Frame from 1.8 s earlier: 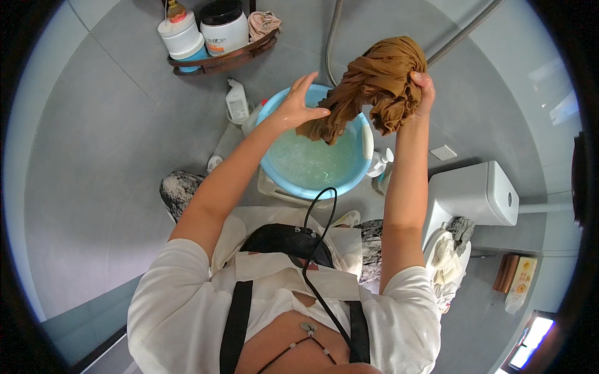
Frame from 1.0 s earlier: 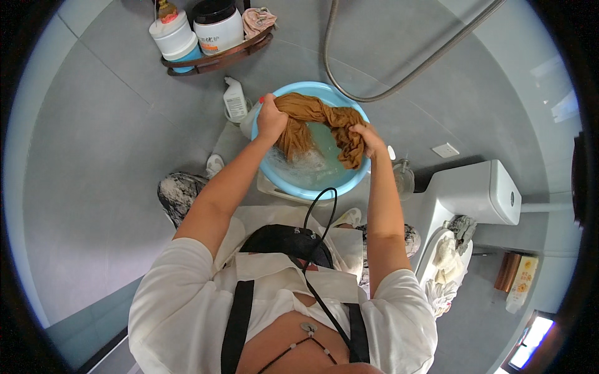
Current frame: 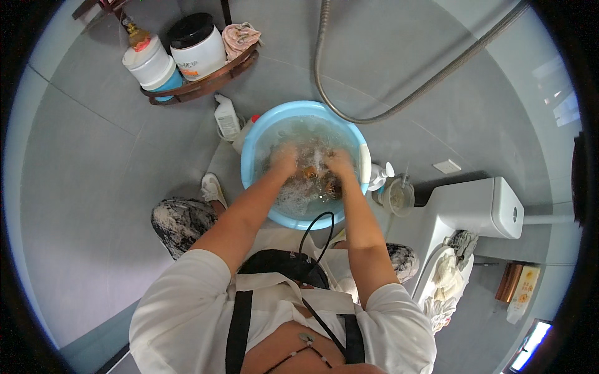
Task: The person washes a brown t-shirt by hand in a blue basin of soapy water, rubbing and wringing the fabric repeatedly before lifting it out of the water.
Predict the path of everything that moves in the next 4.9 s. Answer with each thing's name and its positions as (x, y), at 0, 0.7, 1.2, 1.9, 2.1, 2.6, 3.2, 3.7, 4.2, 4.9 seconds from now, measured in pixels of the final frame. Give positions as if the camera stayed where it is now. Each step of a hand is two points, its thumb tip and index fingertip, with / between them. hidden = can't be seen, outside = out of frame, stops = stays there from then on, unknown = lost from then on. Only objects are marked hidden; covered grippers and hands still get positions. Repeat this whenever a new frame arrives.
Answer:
brown t-shirt: (312, 168) (306, 154) (308, 169) (306, 160) (305, 160) (312, 164) (313, 153) (308, 167) (301, 179) (324, 151)
left hand: (294, 158)/(295, 145) (292, 122)/(303, 120) (302, 130)/(313, 134) (289, 151)/(285, 126) (285, 159)/(288, 131) (289, 142)/(287, 137) (291, 117)/(293, 117) (294, 172)/(304, 143) (295, 171)/(306, 143) (303, 151)/(307, 128)
right hand: (325, 161)/(329, 156) (327, 133)/(334, 124) (314, 137)/(323, 134) (329, 156)/(335, 145) (326, 161)/(334, 152) (351, 135)/(347, 136) (364, 131)/(361, 124) (321, 181)/(322, 156) (318, 176)/(324, 168) (356, 144)/(360, 123)

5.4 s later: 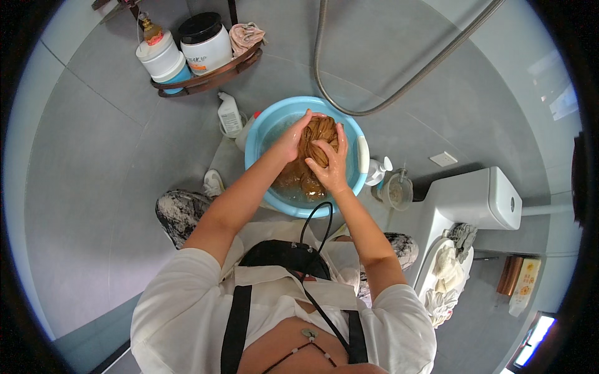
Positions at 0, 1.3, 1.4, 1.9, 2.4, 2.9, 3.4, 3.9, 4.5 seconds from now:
brown t-shirt: (312, 152) (306, 159) (305, 163) (303, 173) (314, 154) (322, 139) (316, 156) (308, 154) (309, 150)
left hand: (309, 111)/(324, 116) (300, 164)/(300, 134) (299, 164)/(301, 135) (296, 151)/(297, 140) (303, 131)/(304, 130) (305, 106)/(307, 102) (287, 133)/(284, 118) (278, 139)/(275, 135) (282, 136)/(285, 140)
right hand: (311, 157)/(316, 142) (321, 169)/(327, 144) (320, 174)/(326, 150) (326, 160)/(329, 158) (345, 126)/(344, 122) (359, 108)/(352, 102) (339, 144)/(343, 126) (304, 180)/(299, 151) (312, 147)/(316, 132)

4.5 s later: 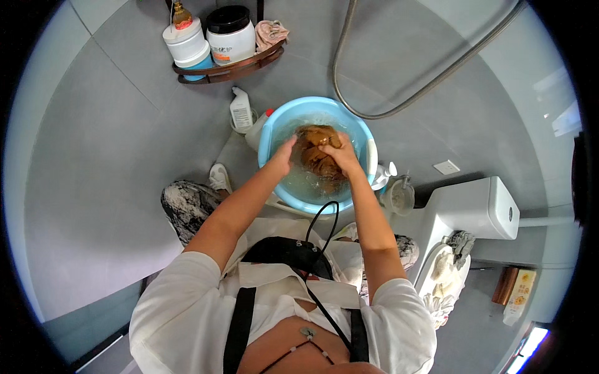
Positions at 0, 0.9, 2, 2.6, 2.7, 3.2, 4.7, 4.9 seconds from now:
left hand: (294, 135)/(296, 140) (320, 114)/(330, 120) (317, 134)/(312, 125) (287, 137)/(287, 122) (294, 136)/(294, 117) (304, 163)/(309, 140) (320, 122)/(333, 129) (318, 126)/(325, 129)
right hand: (323, 147)/(328, 133) (322, 153)/(333, 136) (372, 138)/(354, 129) (369, 150)/(372, 144) (360, 153)/(368, 142) (327, 164)/(332, 141) (330, 147)/(341, 131) (321, 145)/(332, 135)

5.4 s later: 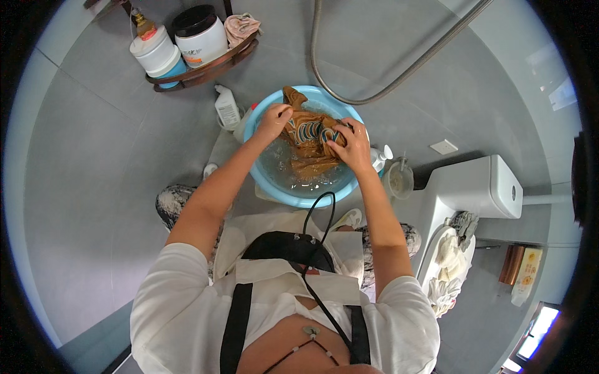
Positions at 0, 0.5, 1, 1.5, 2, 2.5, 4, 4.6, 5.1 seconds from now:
brown t-shirt: (312, 138) (306, 145) (306, 158) (312, 145) (319, 126) (340, 86) (307, 157) (324, 121) (322, 116)
left hand: (294, 113)/(292, 110) (290, 141)/(283, 130) (286, 144)/(293, 121) (285, 123)/(279, 116) (292, 74)/(293, 75) (305, 16)/(318, 11) (291, 152)/(291, 145) (309, 92)/(312, 79) (322, 99)/(318, 85)
right hand: (331, 143)/(339, 128) (326, 164)/(331, 162) (332, 153)/(334, 146) (368, 129)/(364, 122) (379, 104)/(369, 97) (424, 61)/(410, 49) (331, 165)/(330, 157) (362, 93)/(359, 87) (327, 149)/(349, 114)

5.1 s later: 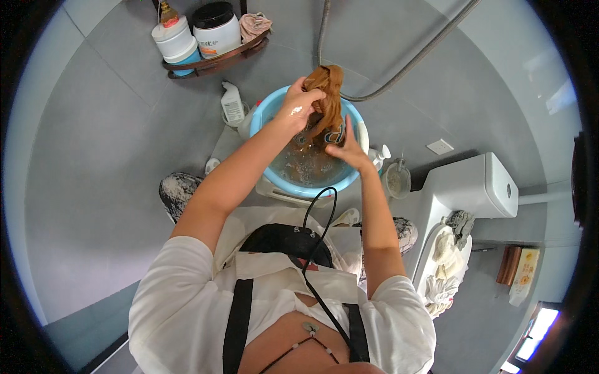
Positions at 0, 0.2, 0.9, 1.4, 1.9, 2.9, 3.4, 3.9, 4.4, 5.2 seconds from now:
brown t-shirt: (325, 110) (341, 102) (347, 97) (311, 145) (306, 154) (316, 149) (314, 143) (311, 158) (310, 149) (315, 143)
left hand: (325, 93)/(322, 81) (344, 86)/(341, 73) (293, 79)/(295, 72) (288, 125)/(286, 119) (284, 128)/(284, 126) (311, 120)/(316, 123) (294, 125)/(286, 117) (293, 127)/(291, 124) (303, 104)/(312, 111) (285, 113)/(286, 118)
right hand: (329, 142)/(350, 112) (314, 143)/(333, 115) (359, 85)/(369, 64) (319, 145)/(332, 128) (320, 144)/(320, 131) (320, 129)/(326, 123) (322, 137)/(333, 123) (318, 147)/(324, 130) (308, 145)/(308, 126) (329, 130)/(340, 123)

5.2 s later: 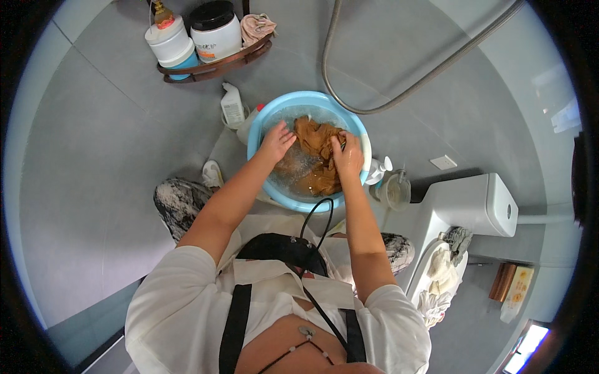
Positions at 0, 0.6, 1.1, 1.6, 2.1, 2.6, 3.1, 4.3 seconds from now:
brown t-shirt: (316, 153) (311, 166) (308, 154) (313, 161) (309, 160) (310, 159) (308, 165) (313, 150)
left hand: (286, 120)/(288, 124) (295, 129)/(302, 129) (307, 114)/(319, 119) (305, 125)/(312, 127) (297, 137)/(300, 137) (299, 119)/(313, 123) (307, 118)/(317, 124) (297, 118)/(303, 117)
right hand: (332, 141)/(344, 134) (321, 154)/(326, 146) (306, 159)/(308, 145) (329, 140)/(329, 137) (316, 154)/(329, 144) (318, 144)/(323, 128) (311, 143)/(315, 140) (346, 132)/(337, 130)

